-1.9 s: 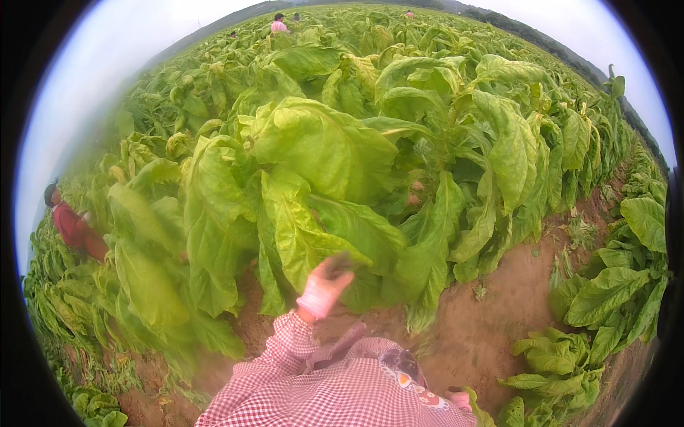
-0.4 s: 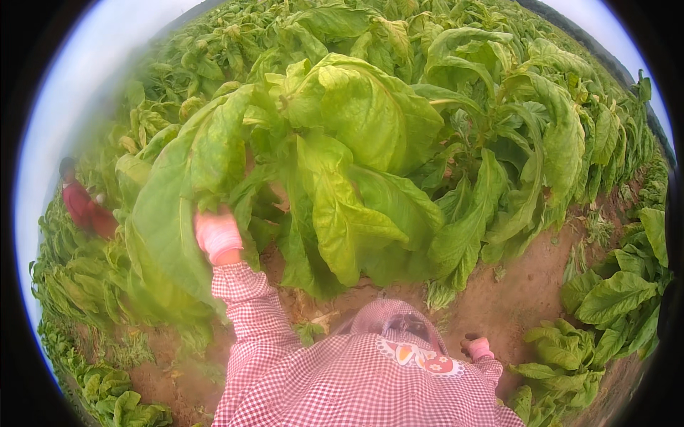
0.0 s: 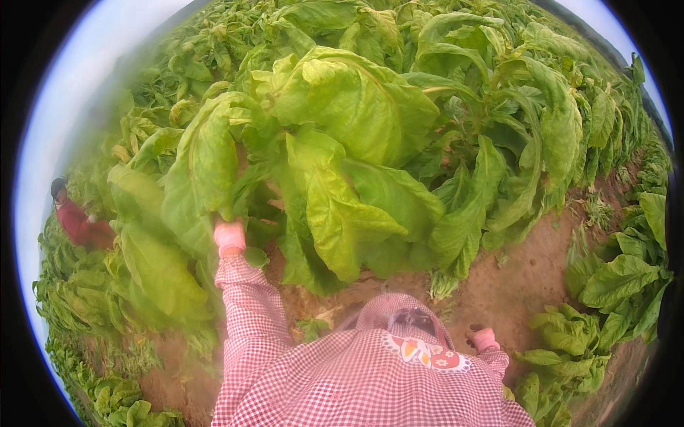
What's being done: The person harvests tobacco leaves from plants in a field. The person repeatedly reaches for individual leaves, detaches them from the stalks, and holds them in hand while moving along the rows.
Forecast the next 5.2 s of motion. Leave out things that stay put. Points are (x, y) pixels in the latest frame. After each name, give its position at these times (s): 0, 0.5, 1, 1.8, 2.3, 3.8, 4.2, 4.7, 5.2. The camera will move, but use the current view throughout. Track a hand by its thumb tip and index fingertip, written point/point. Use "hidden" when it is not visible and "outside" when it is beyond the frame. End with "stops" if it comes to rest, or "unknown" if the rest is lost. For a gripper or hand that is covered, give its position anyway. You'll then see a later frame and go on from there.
left hand: (238, 215)/(216, 210) (264, 197)/(251, 202) (244, 221)/(225, 230) (255, 237)/(233, 232) (286, 233)/(265, 226) (382, 218)/(374, 208) (391, 184)/(400, 178) (372, 215)/(374, 206) (374, 247)/(369, 239)
right hand: (466, 333)/(471, 329) (465, 338)/(469, 333) (465, 336)/(470, 331) (295, 261)/(303, 252) (271, 237)/(274, 236) (487, 265)/(476, 259) (497, 237)/(483, 226) (536, 322)/(529, 314) (519, 357)/(512, 349)

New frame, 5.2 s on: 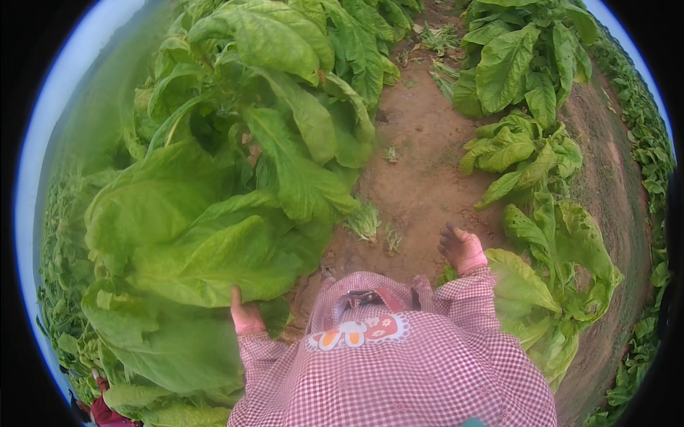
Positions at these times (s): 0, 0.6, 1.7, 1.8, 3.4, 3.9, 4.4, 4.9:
yellow-green leaf with brown spots: (588, 246) (588, 246) (588, 246) (588, 246) (588, 246) (588, 246) (588, 246) (566, 302)
left hand: (236, 286)/(236, 279) (306, 277)/(300, 275) (341, 180)/(339, 180) (342, 180)/(340, 180) (378, 177)/(375, 175) (381, 150)/(379, 149) (465, 142)/(463, 142) (604, 253)/(618, 255)
right hand: (455, 225)/(446, 223) (456, 208)/(449, 207) (426, 161)/(425, 159) (430, 160)/(429, 158) (482, 241)/(478, 240) (494, 186)/(494, 189) (587, 295)/(585, 301) (578, 311)/(578, 316)

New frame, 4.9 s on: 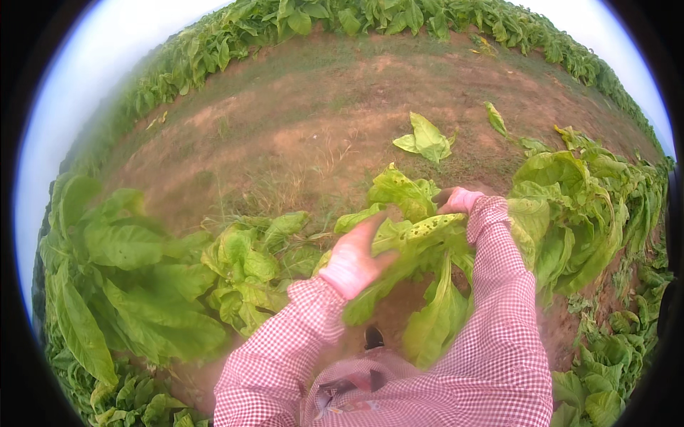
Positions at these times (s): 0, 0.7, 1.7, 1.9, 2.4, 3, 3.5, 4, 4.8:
yellow-green leaf with brown spots: (425, 227) (406, 192) (298, 130) (330, 105) (261, 223) hidden hidden hidden hidden
left hand: (391, 254)/(382, 212) (440, 250)/(442, 229) (424, 261)/(409, 211) (403, 274)/(384, 223) (363, 313)/(345, 268) (240, 415)/(220, 403) outside outside/(190, 425) (136, 367)/(128, 358)
right hand: (438, 215)/(435, 200) (421, 210)/(431, 209) (361, 148)/(364, 151) (359, 105)/(362, 96) (299, 173)/(294, 149) (224, 399)/(220, 388) (221, 396)/(219, 386) (207, 377)/(206, 368) (168, 359)/(173, 352)

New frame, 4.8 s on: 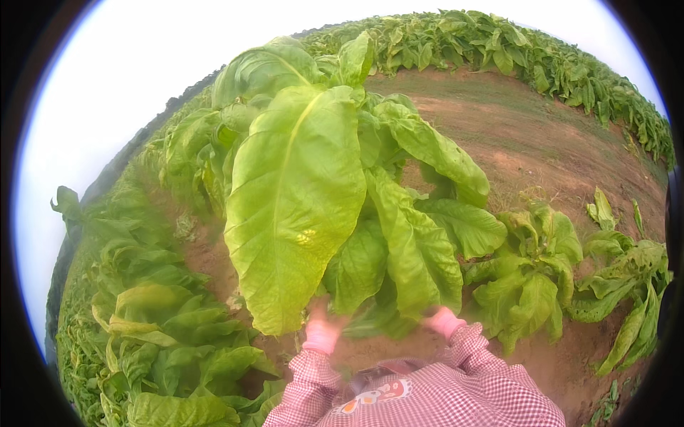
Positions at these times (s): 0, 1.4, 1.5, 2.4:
large broad green tobacco leaf: (294, 203) (223, 136) stops
left hand: (343, 316)/(325, 295) (145, 190)/(153, 150) (146, 187)/(151, 155) (152, 179)/(149, 154)
right hand: (419, 320)/(422, 312) (335, 128)/(363, 119) (333, 131)/(350, 130) (410, 117)/(399, 110)

